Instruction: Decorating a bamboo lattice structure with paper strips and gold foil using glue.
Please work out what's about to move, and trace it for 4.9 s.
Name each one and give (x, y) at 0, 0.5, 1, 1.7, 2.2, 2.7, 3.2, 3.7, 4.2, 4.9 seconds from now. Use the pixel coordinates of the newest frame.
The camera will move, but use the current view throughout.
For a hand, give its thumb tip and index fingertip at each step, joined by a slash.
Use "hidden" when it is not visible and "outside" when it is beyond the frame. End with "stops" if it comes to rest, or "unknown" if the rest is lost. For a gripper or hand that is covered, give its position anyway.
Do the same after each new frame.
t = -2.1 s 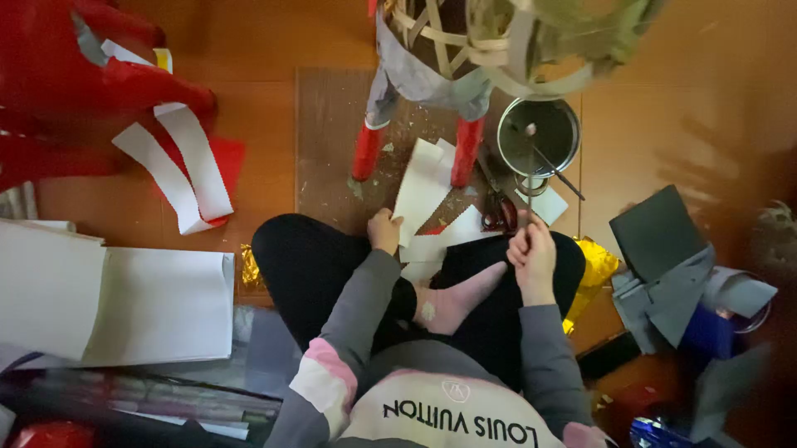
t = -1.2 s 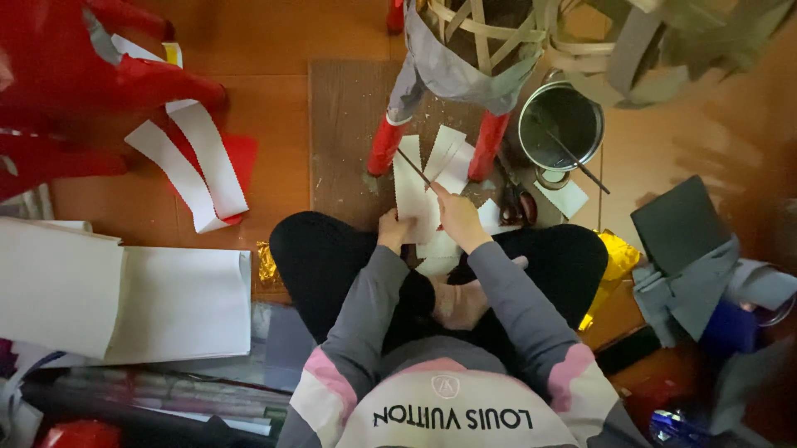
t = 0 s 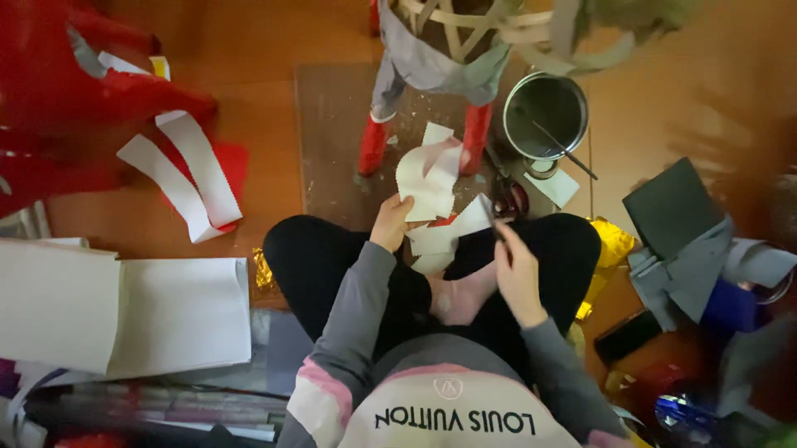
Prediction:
thin glue brush: (492, 219) (469, 260) (528, 154) (553, 161) stops
red paper strip with white back: (421, 178) (431, 192) (416, 214) (400, 116) (373, 109) (373, 102) (348, 126) (396, 136) (393, 119) (385, 118)
left hand: (412, 197)/(413, 192) (414, 190)/(416, 188) (405, 203)/(411, 203) (346, 146)/(351, 121) (398, 120)/(368, 92) (397, 120)/(390, 114) (366, 134)/(359, 125) (420, 152)/(410, 144) (416, 119)/(384, 102) (403, 116)/(393, 107)
right hand: (500, 246)/(498, 225) (493, 294)/(483, 272) (520, 191)/(523, 183) (413, 110)/(415, 107) (402, 74)/(391, 78) (379, 127)/(380, 110) (363, 111)/(367, 106) (403, 140)/(405, 128) (415, 111)/(416, 116) (370, 87)/(386, 89)

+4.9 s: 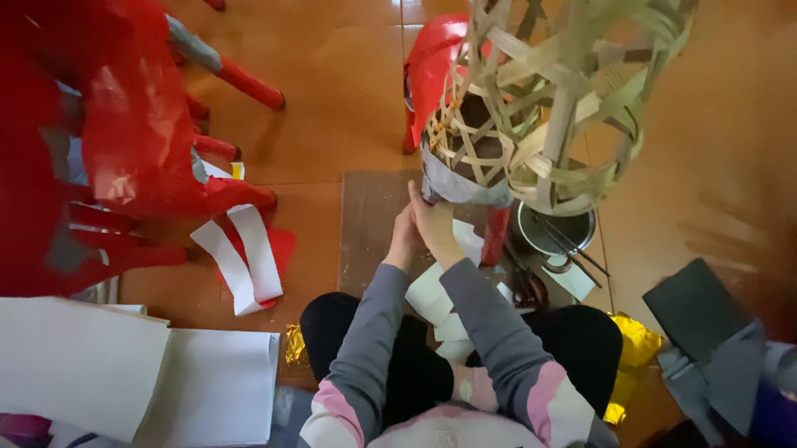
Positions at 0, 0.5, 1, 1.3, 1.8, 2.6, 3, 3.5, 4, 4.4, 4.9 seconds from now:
thin glue brush: (570, 255) (570, 255) (571, 233) (555, 244) (521, 269) (439, 271) (454, 332) (464, 292) (455, 272) (469, 271) (572, 253)
red paper strip with white back: hidden (443, 278) (451, 280) (453, 270) (433, 270) (433, 270) (433, 261) (438, 270) (441, 286) (441, 285) (461, 300)
left hand: (433, 207)/(425, 200) (432, 231)/(410, 196) (437, 298)/(418, 283) (430, 289)/(424, 290) (432, 291)/(422, 287) (439, 296)/(435, 295) (435, 308)/(432, 291) (436, 299)/(443, 299) (442, 302)/(433, 304) (450, 310)/(450, 308) (445, 297)/(457, 290)
right hand: (407, 184)/(419, 186) (473, 284)/(478, 269) (584, 256)/(581, 255) (575, 270)/(565, 264) (555, 301)/(546, 289) (466, 308)/(455, 290) (489, 372)/(478, 357) (491, 332)/(477, 310) (472, 298)/(464, 283) (486, 306)/(482, 286) (577, 281)/(581, 259)

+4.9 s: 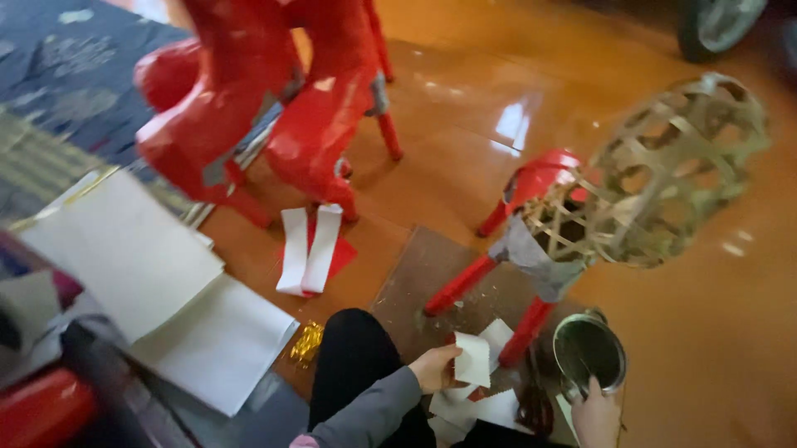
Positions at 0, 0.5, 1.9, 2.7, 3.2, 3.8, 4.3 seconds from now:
thin glue brush: (585, 367) hidden (601, 375) stops
red paper strip with white back: (472, 358) (489, 362) (538, 264) (534, 269) (530, 269) (541, 257) (544, 261)
left hand: (459, 350)/(470, 351) (471, 345)/(466, 333) (520, 210)/(521, 217) (517, 213)/(514, 221) (512, 212)/(512, 218) (499, 219)/(511, 213) (525, 211)/(529, 202)
right hand: (580, 399)/(591, 380) (526, 355)/(524, 347) (601, 261)/(585, 265) (594, 259)/(583, 264) (594, 252)/(579, 255) (593, 279)/(599, 258) (578, 278)/(594, 244)

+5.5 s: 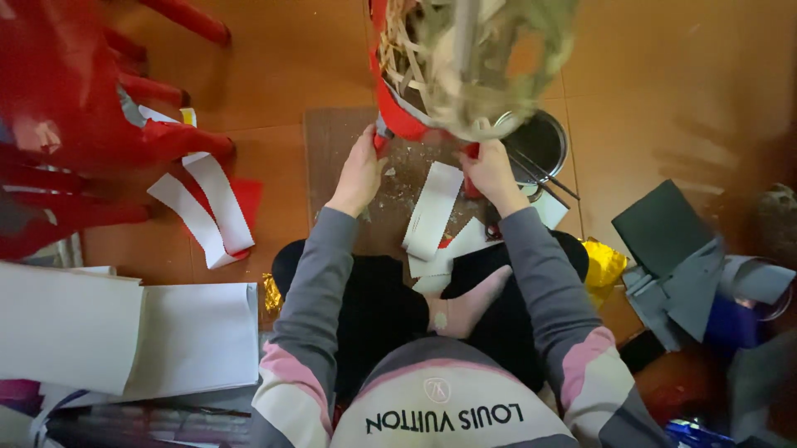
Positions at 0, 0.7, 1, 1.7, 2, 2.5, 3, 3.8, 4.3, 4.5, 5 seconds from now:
thin glue brush: (540, 182) (540, 182) (540, 182) (504, 175) (503, 201) (404, 197) (424, 263) (400, 200) (399, 197) (431, 187) (514, 152)
bamboo lattice horse frame: (442, 75) (425, 69) stops
red paper strip with white back: (433, 209) (433, 209) (421, 215) (403, 202) (402, 202) (397, 209) (402, 201) (401, 213) (405, 214) (407, 211) (421, 205)
left hand: (389, 161)/(374, 125) (400, 231)/(386, 221) (410, 250)/(398, 238) (389, 235)/(384, 226) (396, 238)/(391, 233) (408, 243)/(404, 236) (403, 235)/(400, 234) (405, 237)/(401, 240) (405, 242)/(395, 244) (406, 243)/(397, 245) (413, 211)/(418, 212)
right hand: (459, 152)/(465, 125) (431, 252)/(440, 237) (460, 241)/(458, 237) (505, 218)/(507, 205) (511, 253)/(503, 243) (436, 222)/(421, 208) (457, 296)/(445, 280) (427, 234)/(417, 211) (431, 237)/(418, 209) (458, 236)/(448, 211) (502, 201)/(502, 174)

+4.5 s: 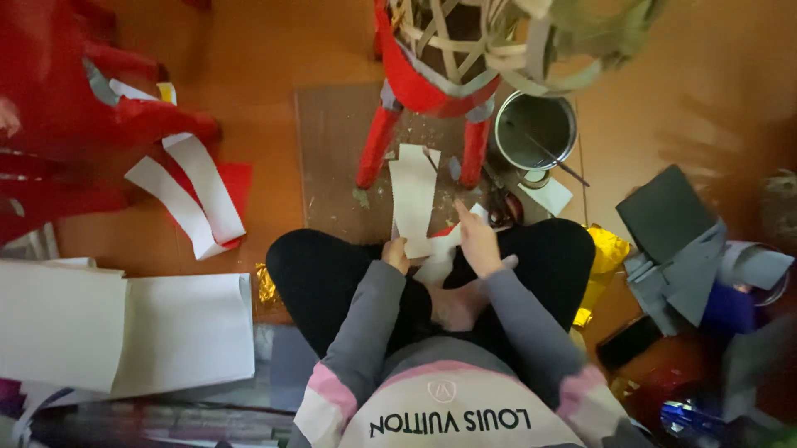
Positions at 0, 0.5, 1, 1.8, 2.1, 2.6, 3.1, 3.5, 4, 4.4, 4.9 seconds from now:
thin glue brush: (440, 175) (533, 141) hidden hidden hidden (559, 173) (543, 154) (534, 143) (549, 164) stops
bamboo lattice horse frame: (448, 52) (448, 52) (448, 52) (448, 52) (448, 52) (448, 52) (448, 52) (448, 52) (448, 52) outside outside
red paper strip with white back: (412, 199) (430, 195) (452, 190) (421, 82) (418, 68) (412, 66) (416, 72) (415, 62) (415, 62) hidden hidden
left hand: (411, 232)/(400, 234) (422, 202)/(427, 202) (418, 202)/(411, 178) (353, 22)/(377, 34) (373, 0)/(393, 19) outside/(403, 5) (369, 32)/outside (402, 203)/(388, 203) (403, 208)/(396, 197) (501, 39)/(529, 12) outside
right hand: (467, 227)/(457, 201) (519, 193)/(520, 165) (517, 168)/(512, 169) (533, 58)/(532, 48) (527, 37)/(526, 42) (545, 32)/(534, 12) (552, 28)/(560, 0) (529, 172)/(540, 161) (511, 166)/(518, 143) (455, 133)/(485, 97) (460, 123)/(481, 94)

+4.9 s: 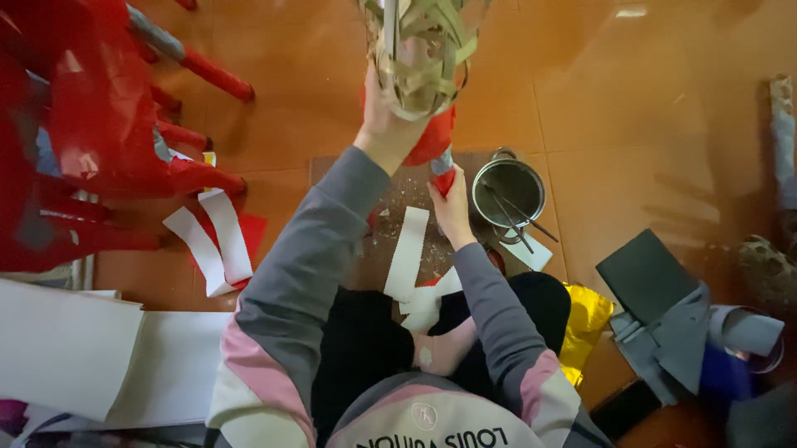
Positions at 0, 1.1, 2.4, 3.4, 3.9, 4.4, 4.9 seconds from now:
thin glue brush: (511, 224) (511, 224) hidden (506, 217) (480, 238) (388, 246) (405, 311)
bamboo lattice horse frame: (417, 87) (416, 92) (408, 133) stops
red paper strip with white back: (407, 254) (407, 254) (407, 254) (397, 263) (400, 266) (394, 265) (393, 257)
left hand: (448, 88)/(396, 25) (444, 74)/(442, 47) (332, 128)/(340, 109) (395, 296)/(388, 292) (395, 285)/(391, 282) (392, 287)/(387, 280) (387, 276)/(387, 280)
right hand: (429, 186)/(446, 163) (429, 184)/(440, 165) (469, 158)/(470, 114) (524, 255)/(519, 243) (498, 286)/(491, 275) (423, 276)/(411, 257) (447, 352)/(437, 334)

